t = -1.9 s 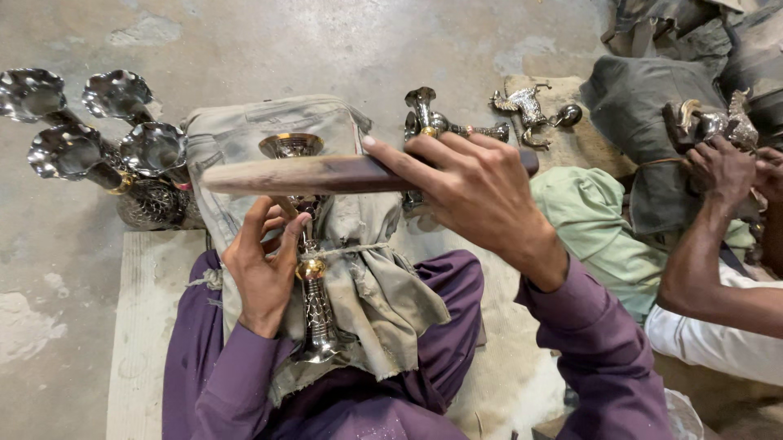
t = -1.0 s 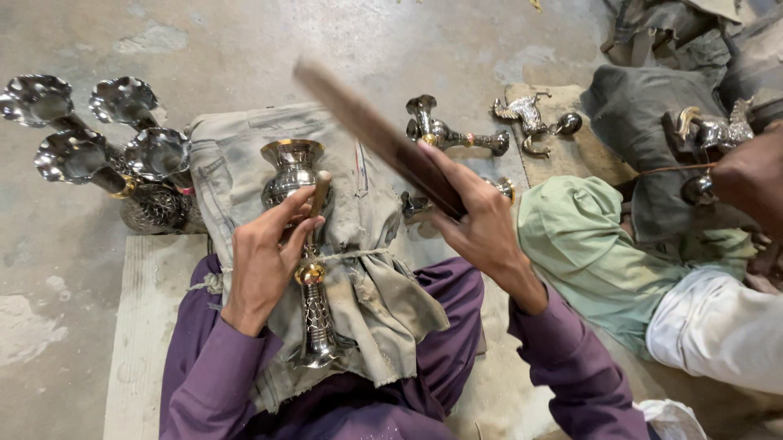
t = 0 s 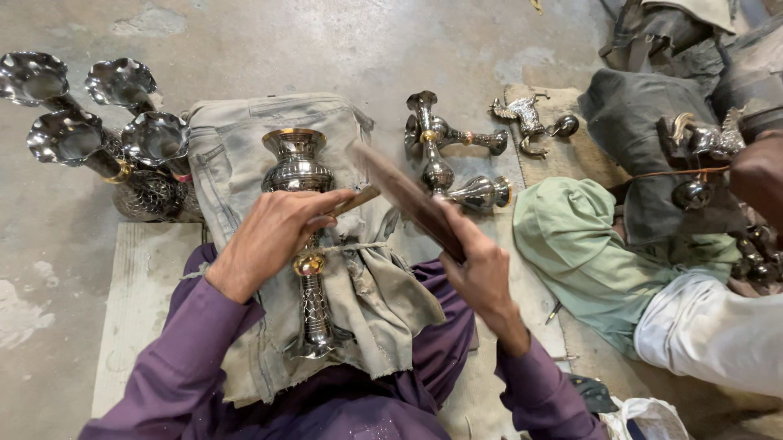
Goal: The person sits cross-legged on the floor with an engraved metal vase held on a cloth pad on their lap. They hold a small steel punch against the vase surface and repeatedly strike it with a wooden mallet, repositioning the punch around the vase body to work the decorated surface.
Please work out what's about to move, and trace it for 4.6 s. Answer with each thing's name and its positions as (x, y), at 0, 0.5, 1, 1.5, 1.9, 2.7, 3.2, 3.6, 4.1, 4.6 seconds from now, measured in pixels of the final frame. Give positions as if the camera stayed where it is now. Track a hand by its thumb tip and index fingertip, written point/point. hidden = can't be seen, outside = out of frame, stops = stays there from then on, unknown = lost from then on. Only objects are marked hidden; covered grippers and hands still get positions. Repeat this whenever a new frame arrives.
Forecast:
wooden mallet stick: (414, 205) (425, 188) (395, 137) (331, 128) (345, 149) (338, 144) (376, 148) (390, 174) (411, 193) (400, 175)
small steel punch: (349, 204) (300, 190) (296, 189) (286, 194) (282, 203) (276, 203) (302, 192) (323, 201) (343, 208) (300, 190)
left hand: (334, 221)/(353, 187) (307, 210)/(296, 174) (309, 211)/(287, 183) (308, 213)/(278, 186) (306, 216)/(271, 192) (304, 218)/(272, 192) (311, 218)/(296, 186) (316, 219)/(319, 180) (326, 228)/(336, 190) (309, 218)/(291, 181)
right hand: (448, 247)/(456, 194) (443, 238)/(450, 188) (441, 169)/(425, 121) (391, 137)/(335, 96) (364, 139)/(310, 116) (386, 140)/(330, 108) (418, 165)/(386, 115) (443, 199)/(426, 143) (453, 238)/(444, 181) (444, 206)/(432, 164)

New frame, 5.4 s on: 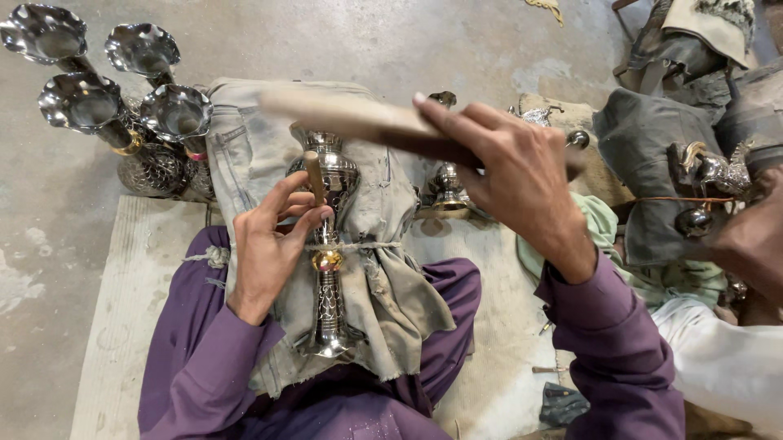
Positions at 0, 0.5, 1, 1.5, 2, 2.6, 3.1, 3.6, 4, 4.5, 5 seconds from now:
wooden mallet stick: (418, 131) (414, 140) (387, 130) (425, 146) (415, 137) (409, 221) (324, 318) (434, 272) (449, 221) (411, 166) (401, 126)
small steel punch: (316, 180) (309, 189) (299, 191) (328, 187) (320, 190) (251, 216) (260, 244) (245, 215) (283, 185) (294, 186) (288, 193)
left hand: (327, 209)/(310, 172) (323, 213)/(303, 180) (321, 215)/(295, 184) (324, 215)/(320, 173) (319, 217)/(313, 177) (281, 236)/(255, 202) (295, 261)/(264, 237) (275, 233)/(245, 202) (307, 209)/(280, 175) (314, 213)/(290, 174) (315, 214)/(285, 186)
right hand: (453, 151)/(422, 104) (449, 150)/(406, 106) (439, 143)/(393, 100) (453, 175)/(434, 119) (460, 184)/(439, 130) (413, 284)/(427, 252) (346, 336)/(345, 306) (392, 311)/(402, 294) (405, 278)/(414, 255) (456, 192)/(430, 143) (417, 119)/(367, 99)

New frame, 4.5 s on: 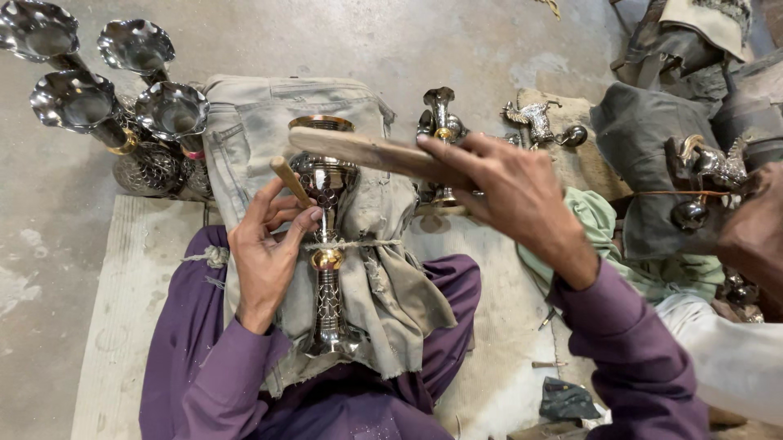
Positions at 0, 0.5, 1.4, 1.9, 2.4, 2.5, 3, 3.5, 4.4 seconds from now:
wooden mallet stick: (410, 163) (401, 122) (360, 105) (414, 116) (424, 121) (411, 121) (419, 122) (430, 139) (468, 203)
small steel punch: (292, 183) (286, 191) (280, 191) (291, 188) (296, 190) (298, 189) (320, 186) (341, 182) (364, 202)
left hand: (313, 211)/(288, 172) (314, 212)/(284, 184) (311, 211)/(279, 189) (320, 207)/(288, 181) (323, 210)/(293, 182) (324, 210)/(296, 182) (328, 209)/(313, 176) (334, 208)/(333, 168) (349, 223)/(363, 185)
right hand: (455, 189)/(430, 139) (417, 115)/(366, 95) (416, 108)/(351, 66) (431, 136)/(387, 82) (433, 124)/(384, 95) (441, 115)/(384, 82) (484, 161)/(456, 94) (473, 189)/(465, 122) (475, 251)/(493, 202)

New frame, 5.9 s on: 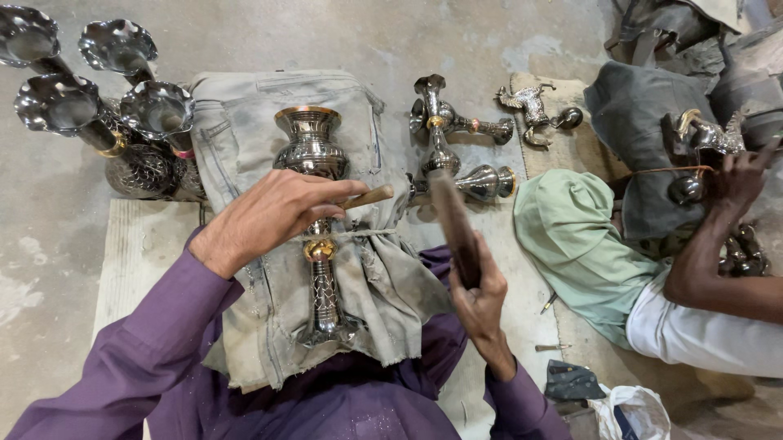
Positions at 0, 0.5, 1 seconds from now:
wooden mallet stick: (458, 230) (473, 244) (485, 252)
small steel punch: (363, 199) (366, 213) (369, 216)
left hand: (333, 212)/(364, 180) (334, 213)/(369, 196) (328, 216)/(367, 198)

